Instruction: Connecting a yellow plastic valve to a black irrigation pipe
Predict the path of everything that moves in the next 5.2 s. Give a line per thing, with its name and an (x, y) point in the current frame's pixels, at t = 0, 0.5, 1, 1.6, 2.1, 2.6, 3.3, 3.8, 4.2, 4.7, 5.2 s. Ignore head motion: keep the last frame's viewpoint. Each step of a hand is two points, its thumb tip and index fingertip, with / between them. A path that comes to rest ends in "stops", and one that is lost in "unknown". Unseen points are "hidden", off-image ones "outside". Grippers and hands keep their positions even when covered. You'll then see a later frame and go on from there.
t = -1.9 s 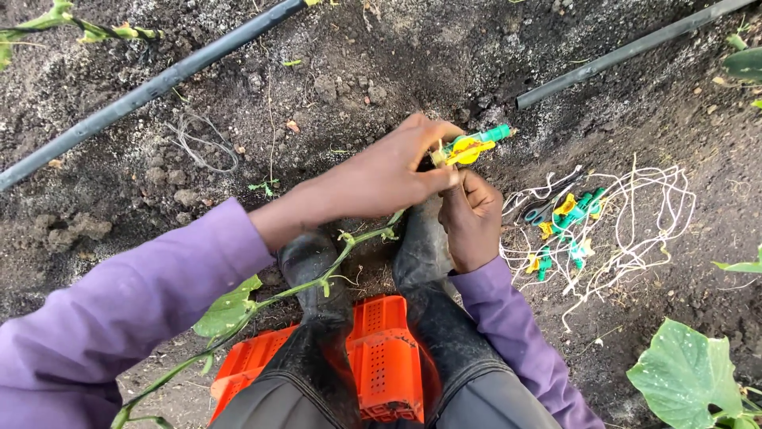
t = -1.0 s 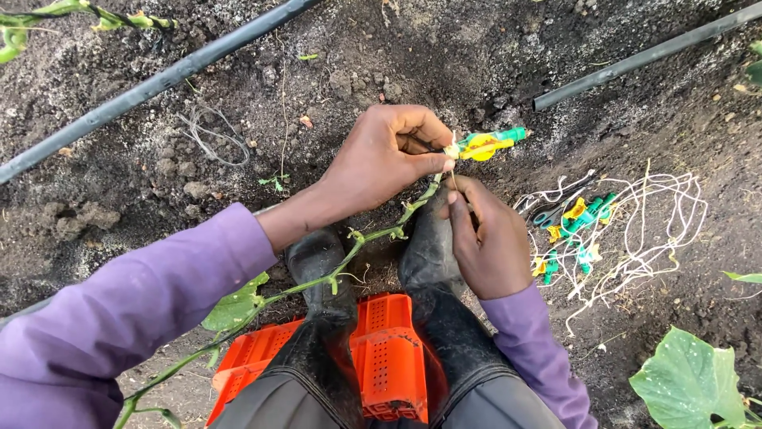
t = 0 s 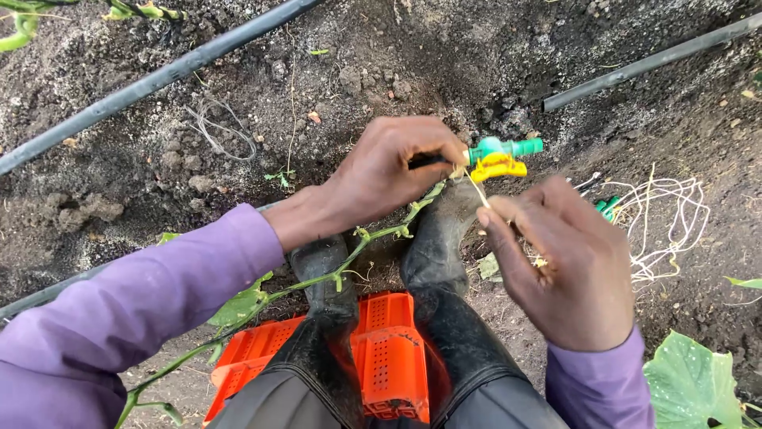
green and yellow plastic valve: (498, 157) (506, 184) (513, 168) (493, 111) (493, 115) (492, 106) (491, 114) (501, 134) (505, 155) (511, 142) (522, 146)
black irrigation pipe: (424, 161) (282, 220) (436, 175) (415, 114) (416, 112) (417, 110) hidden hidden hidden hidden (329, 220)
short piece of white string: (472, 182) (475, 155) (468, 171) (458, 149) (461, 162) (461, 160) (460, 152) (464, 153) (460, 142) (458, 154) (475, 145)
left hand: (458, 169)/(465, 171) (463, 188)/(478, 196) (471, 183)/(480, 174) (460, 140)/(458, 119) (462, 141)/(454, 123) (464, 130)/(454, 124) (466, 129)/(456, 132) (469, 161)/(462, 163) (469, 181)/(465, 183) (476, 166)/(451, 147) (494, 173)/(494, 139)
right hand: (484, 214)/(488, 206) (473, 108)/(473, 113) (461, 143)/(461, 144) (461, 206)/(454, 201) (466, 220)/(467, 223) (466, 221)/(471, 215) (470, 205)/(469, 211) (473, 141)/(486, 163) (435, 100)/(448, 114) (458, 191)/(457, 211) (479, 225)/(467, 241)

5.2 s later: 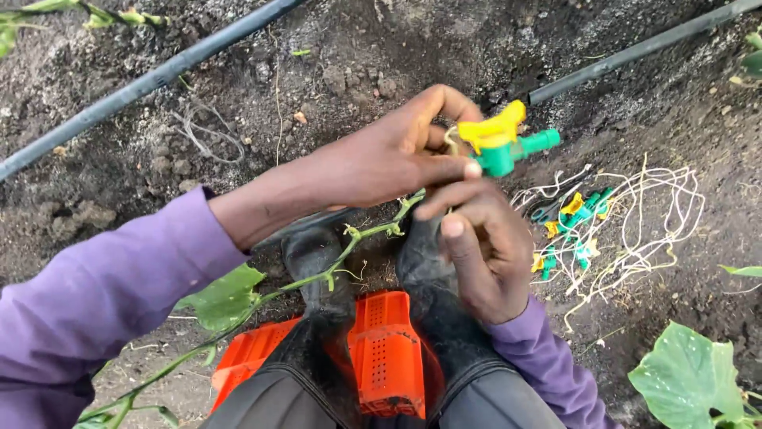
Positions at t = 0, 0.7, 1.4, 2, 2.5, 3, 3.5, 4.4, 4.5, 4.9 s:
green and yellow plastic valve: (500, 142) (477, 130) (463, 123) (466, 121) (474, 116) (477, 114) (479, 119) (472, 119) (474, 124) (469, 126)
black irrigation pipe: (312, 222) hidden hidden (281, 213) (249, 214) hidden hidden hidden hidden hidden
short piece of white string: (452, 142) (446, 143) (432, 124) (431, 134) (442, 138) (456, 139) hidden hidden hidden (442, 154)
left hand: (474, 169)/(473, 135) (461, 153)/(479, 125) (449, 147)/(439, 127) (434, 142)/(441, 132) (443, 136)/(460, 134) (446, 134)/(436, 136) (445, 142)/(446, 141) (425, 138)/(445, 137) (427, 146)/(449, 143) (427, 150)/(444, 152)
right hand: (456, 221)/(448, 238) (457, 156)/(443, 180) (451, 154)/(430, 170) (440, 158)/(453, 179) (452, 157)/(463, 179) (447, 154)/(451, 150) (455, 149)/(457, 160) (446, 150)/(456, 167) (450, 147)/(456, 161) (447, 140)/(447, 152)

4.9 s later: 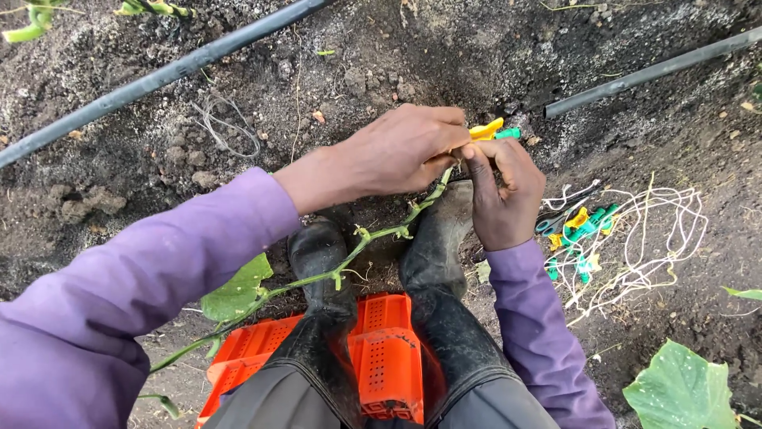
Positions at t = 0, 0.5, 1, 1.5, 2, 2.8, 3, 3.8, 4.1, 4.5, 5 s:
green and yellow plastic valve: (489, 132) (490, 132) (490, 135) (488, 131) (482, 128) (489, 126) (498, 127) (495, 124) (481, 86) (490, 127) (493, 131)
black irrigation pipe: hidden (332, 194) (336, 194) (333, 198) (334, 197) hidden hidden (322, 205) (329, 183) (353, 195) (321, 207)
short piece of white string: (460, 158) (463, 156) (465, 154) (465, 150) (456, 151) (464, 141) (469, 142) (465, 146) (452, 118) (457, 146) (461, 146)
left hand: (445, 154)/(462, 157) (457, 148)/(456, 162) (462, 147)/(454, 162) (462, 146)/(450, 160) (452, 158)/(442, 162) (443, 154)/(451, 152) (442, 147)/(458, 152) (458, 156)/(456, 157) (438, 116)/(429, 119) (449, 138)/(441, 144) (453, 147)/(446, 152)
right hand: (467, 145)/(465, 157) (470, 148)/(466, 160) (454, 160)/(477, 188) (457, 164)/(470, 199) (460, 169)/(465, 197) (470, 157)/(475, 175) (472, 157)/(481, 170) (469, 159)/(494, 191) (483, 162)/(495, 190) (446, 162)/(457, 170) (459, 155)/(455, 166)

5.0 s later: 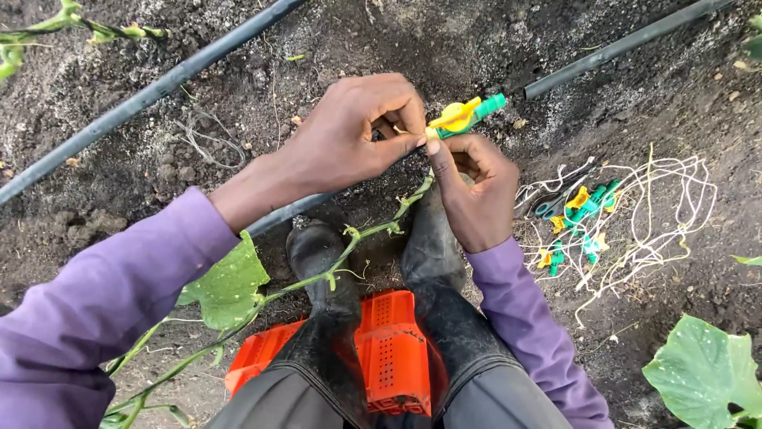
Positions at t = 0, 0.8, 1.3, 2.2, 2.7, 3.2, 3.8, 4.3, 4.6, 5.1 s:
green and yellow plastic valve: (461, 116) (464, 125) (467, 124) (457, 112) (446, 108) (438, 96) (447, 101) (450, 102) (455, 103) (452, 108)
black irrigation pipe: (295, 209) (333, 193) (334, 193) (313, 196) (317, 194) (305, 194) hidden hidden hidden hidden
short piece of white string: (431, 135) (431, 143) (435, 143) (428, 133) (418, 124) (413, 117) (416, 114) (428, 124) hidden hidden
left hand: (421, 136)/(413, 142) (421, 135)/(397, 138) (410, 126)/(394, 130) (401, 120)/(393, 123) (405, 108)/(400, 114) (393, 116)/(391, 121) (409, 126)/(427, 102) (423, 120)/(426, 115) (426, 120)/(433, 126) (414, 132)/(429, 134)
right hand: (432, 144)/(431, 156) (442, 157)/(442, 174) (445, 157)/(442, 179) (435, 152)/(438, 165) (424, 151)/(422, 149) (415, 139)/(416, 141) (425, 134)/(424, 141) (423, 134)/(425, 145) (420, 138)/(425, 147) (431, 132)/(432, 134)

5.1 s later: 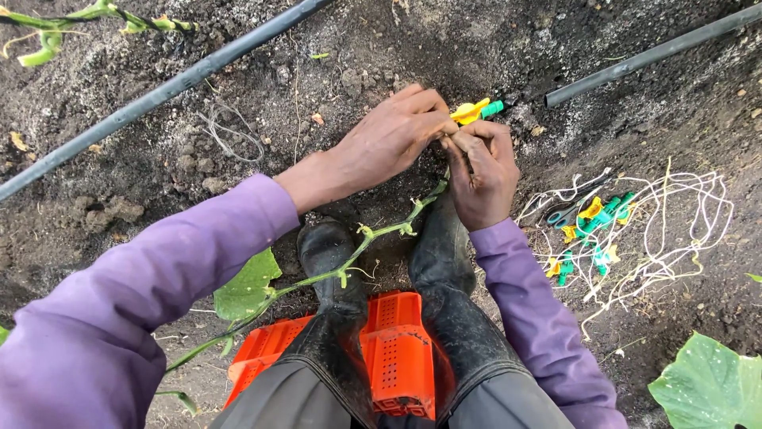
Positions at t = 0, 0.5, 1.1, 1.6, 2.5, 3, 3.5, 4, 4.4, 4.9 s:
green and yellow plastic valve: (474, 113) (473, 110) (470, 110) (470, 109) (471, 114) (471, 113) (471, 110) (469, 108) (480, 104) (488, 106)
left hand: (435, 135)/(450, 138) (434, 135)/(455, 123) (429, 135)/(443, 135) (438, 130)/(435, 133) (437, 132)/(437, 137) (428, 127)/(429, 139) (426, 127)/(432, 135) (438, 128)/(432, 130) (434, 124)/(450, 122) (441, 129)/(462, 124)
right hand: (451, 136)/(451, 138) (451, 132)/(449, 135) (457, 132)/(450, 140) (458, 129)/(449, 132) (454, 138)/(467, 143) (445, 141)/(459, 149) (446, 131)/(455, 142) (440, 130)/(454, 142) (456, 135)/(461, 144) (457, 137)/(464, 142)

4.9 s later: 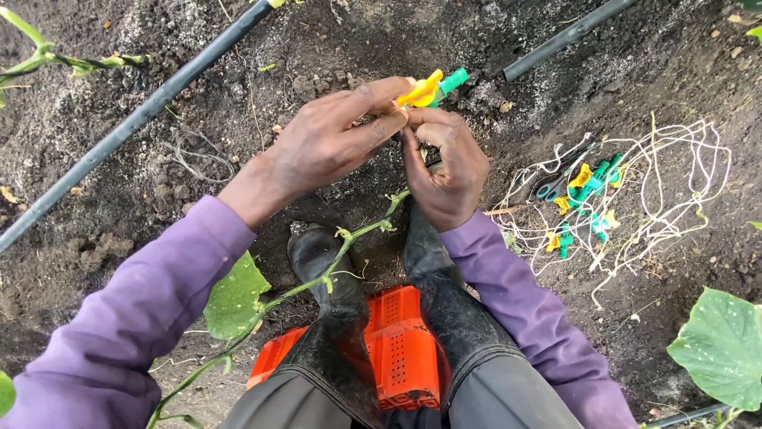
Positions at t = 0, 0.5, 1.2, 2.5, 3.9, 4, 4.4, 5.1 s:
short piece of white string: (401, 110) (402, 118) (405, 123) (402, 125) stops
left hand: (386, 121)/(406, 113) (388, 132)/(397, 130) (390, 141)/(406, 137) (397, 141)/(401, 137) (390, 140)/(400, 130) (392, 138)/(402, 129) (400, 142)/(406, 124) (397, 144)/(398, 129)
right hand: (405, 127)/(411, 131) (405, 129)/(411, 120) (409, 136)/(421, 150) (410, 133)/(418, 150) (409, 132)/(422, 157) stops

